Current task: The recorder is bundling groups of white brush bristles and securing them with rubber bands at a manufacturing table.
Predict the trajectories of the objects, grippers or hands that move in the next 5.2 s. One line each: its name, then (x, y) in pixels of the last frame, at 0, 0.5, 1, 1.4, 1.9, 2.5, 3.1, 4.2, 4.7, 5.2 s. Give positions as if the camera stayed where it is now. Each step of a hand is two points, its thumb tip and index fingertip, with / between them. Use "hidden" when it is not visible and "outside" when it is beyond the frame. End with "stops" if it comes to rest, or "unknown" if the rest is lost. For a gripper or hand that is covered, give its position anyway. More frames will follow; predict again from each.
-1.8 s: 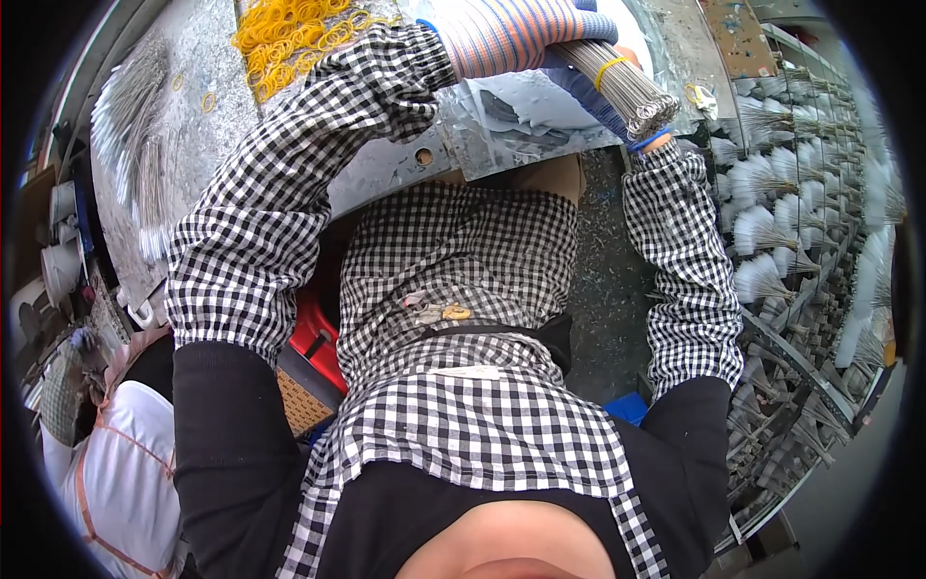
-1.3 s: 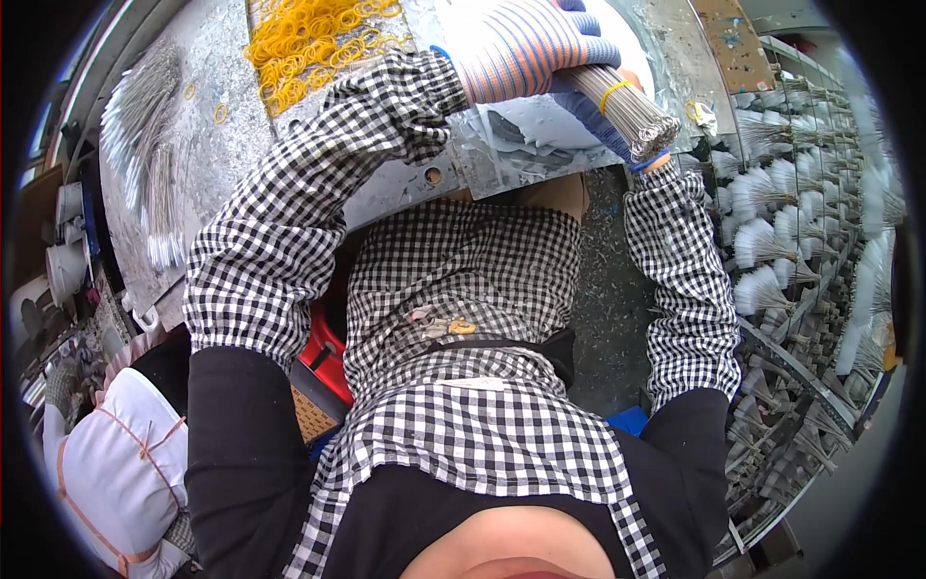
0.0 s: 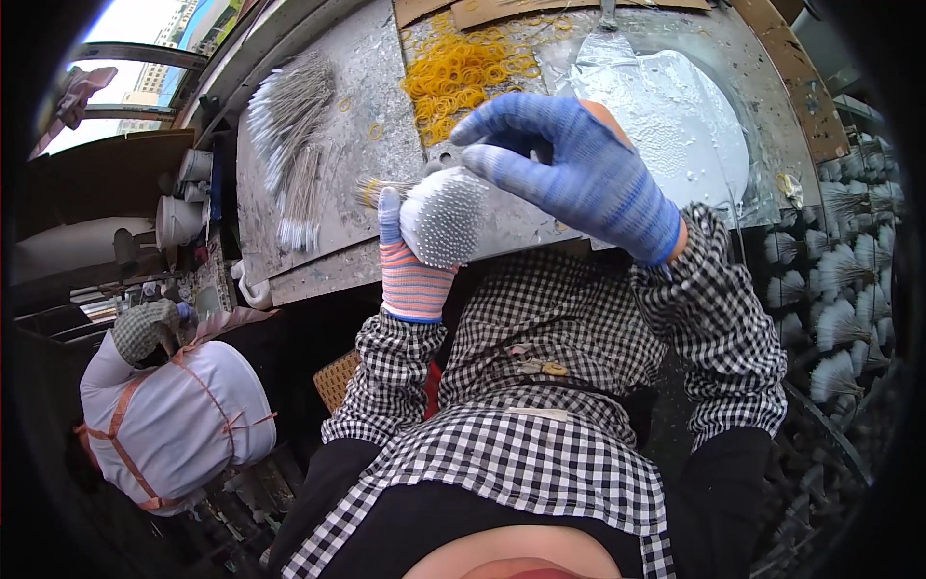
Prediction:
rubber-banded bundle of wire brushes with white bristles: (431, 213) (433, 187) (458, 186) (455, 178) (457, 169) (466, 154) (507, 137) (682, 129) (683, 133) (685, 123)
left hand: (381, 193)/(431, 167) (459, 187)/(456, 158) (486, 215)/(494, 166) (488, 213)/(485, 156) (492, 210)/(482, 148) (502, 193)/(488, 127) (511, 174)/(518, 104) (673, 124)/(697, 106) (676, 136)/(696, 123) (686, 139)/(705, 116)
right hand: (485, 159)/(474, 136) (477, 226)/(485, 183) (504, 223)/(515, 188) (514, 222)/(521, 190) (526, 215)/(522, 191) (532, 216)/(530, 196) (546, 217)/(546, 193) (654, 142)/(653, 113) (655, 148)/(655, 117) (672, 157)/(668, 130)

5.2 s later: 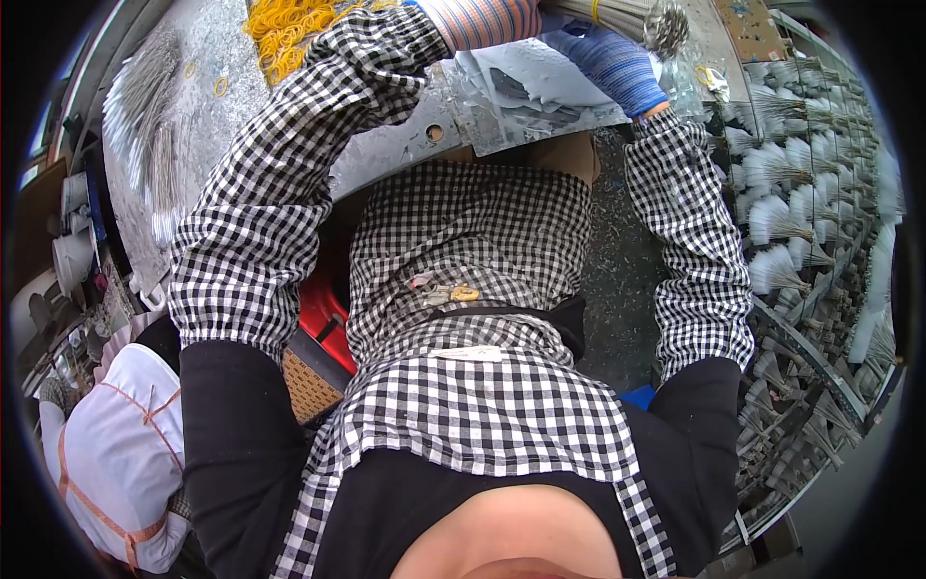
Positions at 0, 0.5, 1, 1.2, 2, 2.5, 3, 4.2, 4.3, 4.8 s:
rubber-banded bundle of wire brushes with white bristles: (584, 10) (584, 18) (575, 24) (561, 13) (229, 166) (228, 152) (292, 84) (386, 22) stops
left hand: (587, 18)/outside (575, 28)/outside (567, 25)/(594, 5) (561, 10)/outside (194, 194)/(205, 159) (254, 136)/(227, 119) (341, 88)/(307, 59) (443, 14)/outside (436, 15)/outside (429, 11)/outside
right hand: (569, 51)/(562, 25) (544, 25)/(546, 9) (539, 48)/(540, 20) (541, 41)/(549, 15) (419, 205)/(406, 170) (397, 169)/(388, 138) (406, 146)/(387, 127) (446, 100)/(454, 78) (448, 100)/(455, 79) (437, 102)/(450, 77)

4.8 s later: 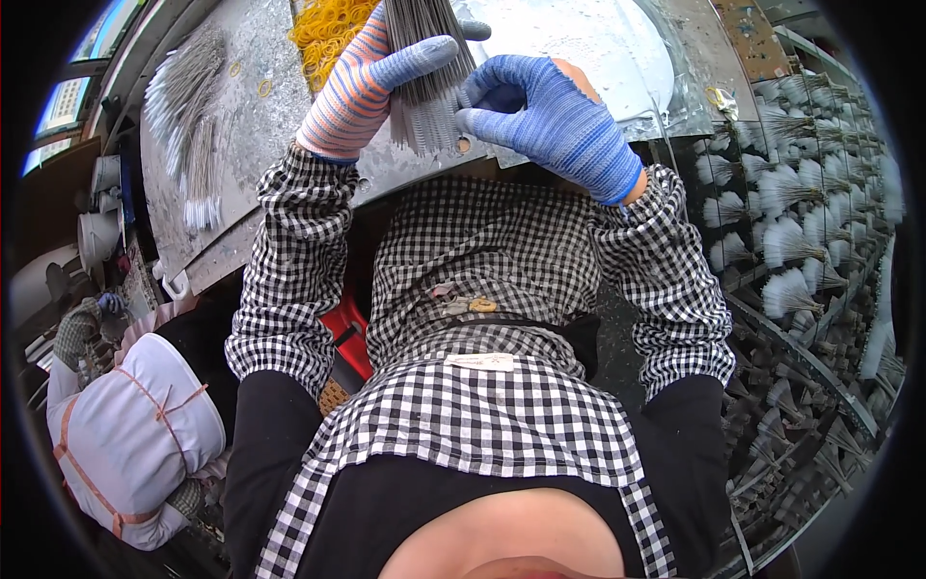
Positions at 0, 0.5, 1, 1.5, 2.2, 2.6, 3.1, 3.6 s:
rubber-banded bundle of wire brushes with white bristles: (425, 43) (476, 43) (489, 40) (557, 26) (601, 43) (597, 45) (597, 37) (301, 122)
left hand: (462, 38)/outside (522, 10)/outside outside (579, 13)/outside (588, 43)/(614, 18) (585, 48)/(610, 19) (592, 55)/(617, 17) (231, 126)/(289, 88)
right hand: (467, 121)/(479, 98) (507, 83)/(518, 64) (504, 67)/(519, 53) (559, 52)/(559, 36) (571, 64)/(570, 47) (561, 70)/(563, 57) (555, 71)/(565, 62) (543, 125)/(546, 102)

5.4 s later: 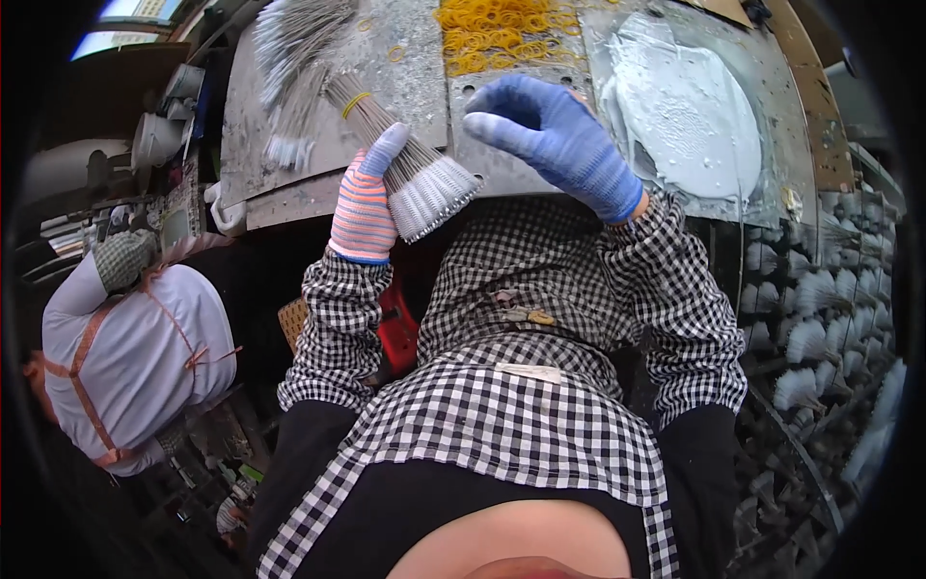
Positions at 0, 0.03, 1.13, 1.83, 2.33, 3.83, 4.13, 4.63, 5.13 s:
rubber-banded bundle of wire brushes with white bristles: (402, 159) (409, 156) (470, 149) (477, 136) (474, 126) (556, 81) (624, 114) (727, 126) (716, 124)
left hand: (383, 133)/(407, 129) (396, 131)/(420, 129) (473, 164)/(492, 143) (491, 170)/(497, 112) (485, 168)/(493, 91) (576, 113)/(585, 33) (695, 105)/(701, 54) (718, 105)/(750, 111) (726, 110)/(742, 107)
right hand: (481, 116)/(481, 106) (477, 125)/(482, 111) (494, 187)/(502, 155) (514, 187)/(524, 158) (530, 174)/(525, 153) (575, 141)/(575, 119) (653, 135)/(650, 113) (677, 121)/(686, 107) (679, 121)/(683, 107)

